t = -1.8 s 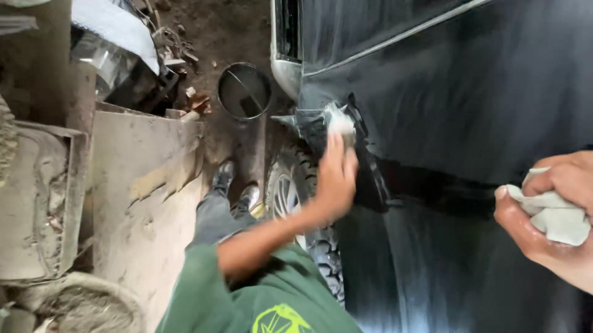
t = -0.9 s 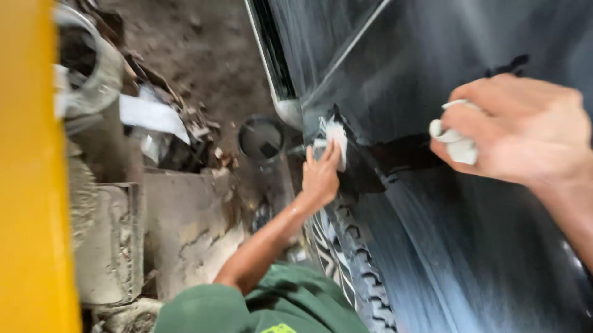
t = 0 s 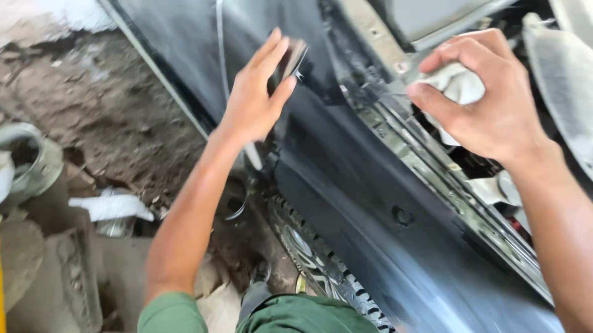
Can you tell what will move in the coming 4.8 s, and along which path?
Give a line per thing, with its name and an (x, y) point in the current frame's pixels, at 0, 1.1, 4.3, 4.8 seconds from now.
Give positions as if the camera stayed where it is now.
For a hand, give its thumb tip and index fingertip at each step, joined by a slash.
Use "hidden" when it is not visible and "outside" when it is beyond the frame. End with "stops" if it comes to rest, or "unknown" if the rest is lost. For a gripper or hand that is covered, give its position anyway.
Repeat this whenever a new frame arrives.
dark rectangular sanding block: (289, 63) hidden (365, 40) (365, 40)
crumpled off-white rag: (452, 91) (390, 128) stops
left hand: (290, 81)/(281, 37) (440, 69)/(428, 55) unknown
right hand: (414, 96)/(432, 75) outside/(402, 324) unknown

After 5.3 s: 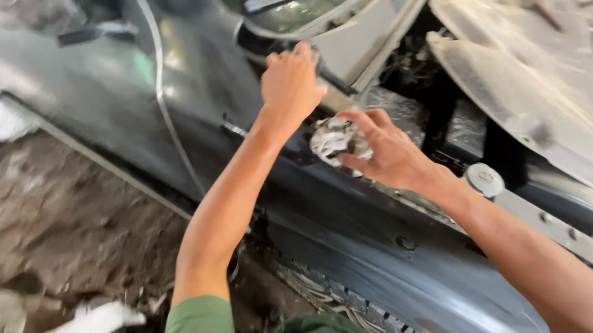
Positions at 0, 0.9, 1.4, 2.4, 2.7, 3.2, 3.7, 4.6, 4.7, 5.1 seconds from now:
dark rectangular sanding block: (306, 68) (269, 277) (275, 243) (271, 236) (252, 238) (280, 233) (261, 224) (243, 223) (264, 229) (264, 227)
crumpled off-white rag: (339, 142) (263, 170) (245, 161) (245, 156) (244, 151) (235, 149) (226, 145) (230, 137) (232, 138) (236, 136)
left hand: (325, 83)/(302, 57) (245, 282)/(256, 271) (263, 246)/(254, 247) (256, 233)/(244, 235) (249, 229)/(241, 232) (268, 232)/(256, 236) (254, 221)/(243, 226) (233, 223)/(230, 223) (242, 229)/(232, 228) (249, 229)/(237, 229)
right hand: (341, 163)/(341, 121) (268, 220)/(229, 196) (225, 181)/(224, 172) (216, 163)/(216, 159) (218, 157)/(219, 154) (212, 162)/(207, 159) (206, 161)/(191, 155) (212, 159)/(207, 150) (213, 160)/(202, 151) (218, 159)/(212, 152)

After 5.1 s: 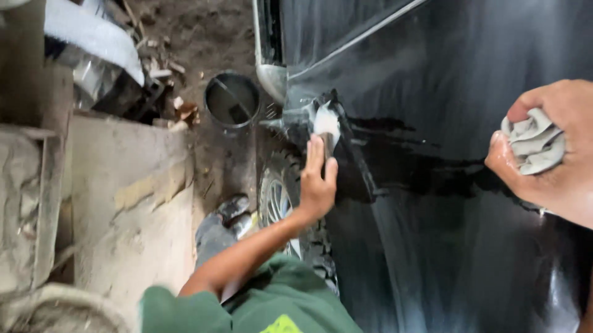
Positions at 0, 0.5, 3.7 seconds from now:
dark rectangular sanding block: (325, 151) (317, 108) (348, 135)
crumpled off-white rag: (535, 142) (555, 137) hidden
left hand: (329, 154)/(315, 132) (331, 130)/(325, 116) (357, 151)/(343, 121)
right hand: (495, 140)/(510, 129) (513, 139)/(531, 120) (478, 128)/(479, 94)

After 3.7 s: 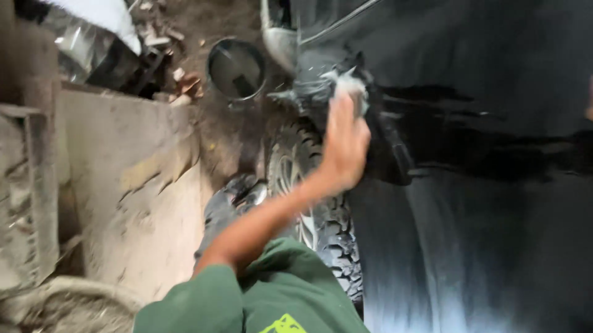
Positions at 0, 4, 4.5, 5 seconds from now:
dark rectangular sanding block: (352, 105) (318, 90) (327, 110) (314, 87)
crumpled off-white rag: hidden hidden outside (581, 54)
left hand: (364, 120)/(344, 90) (321, 104)/(313, 81) (325, 116)/(316, 91) (318, 108)/(312, 86)

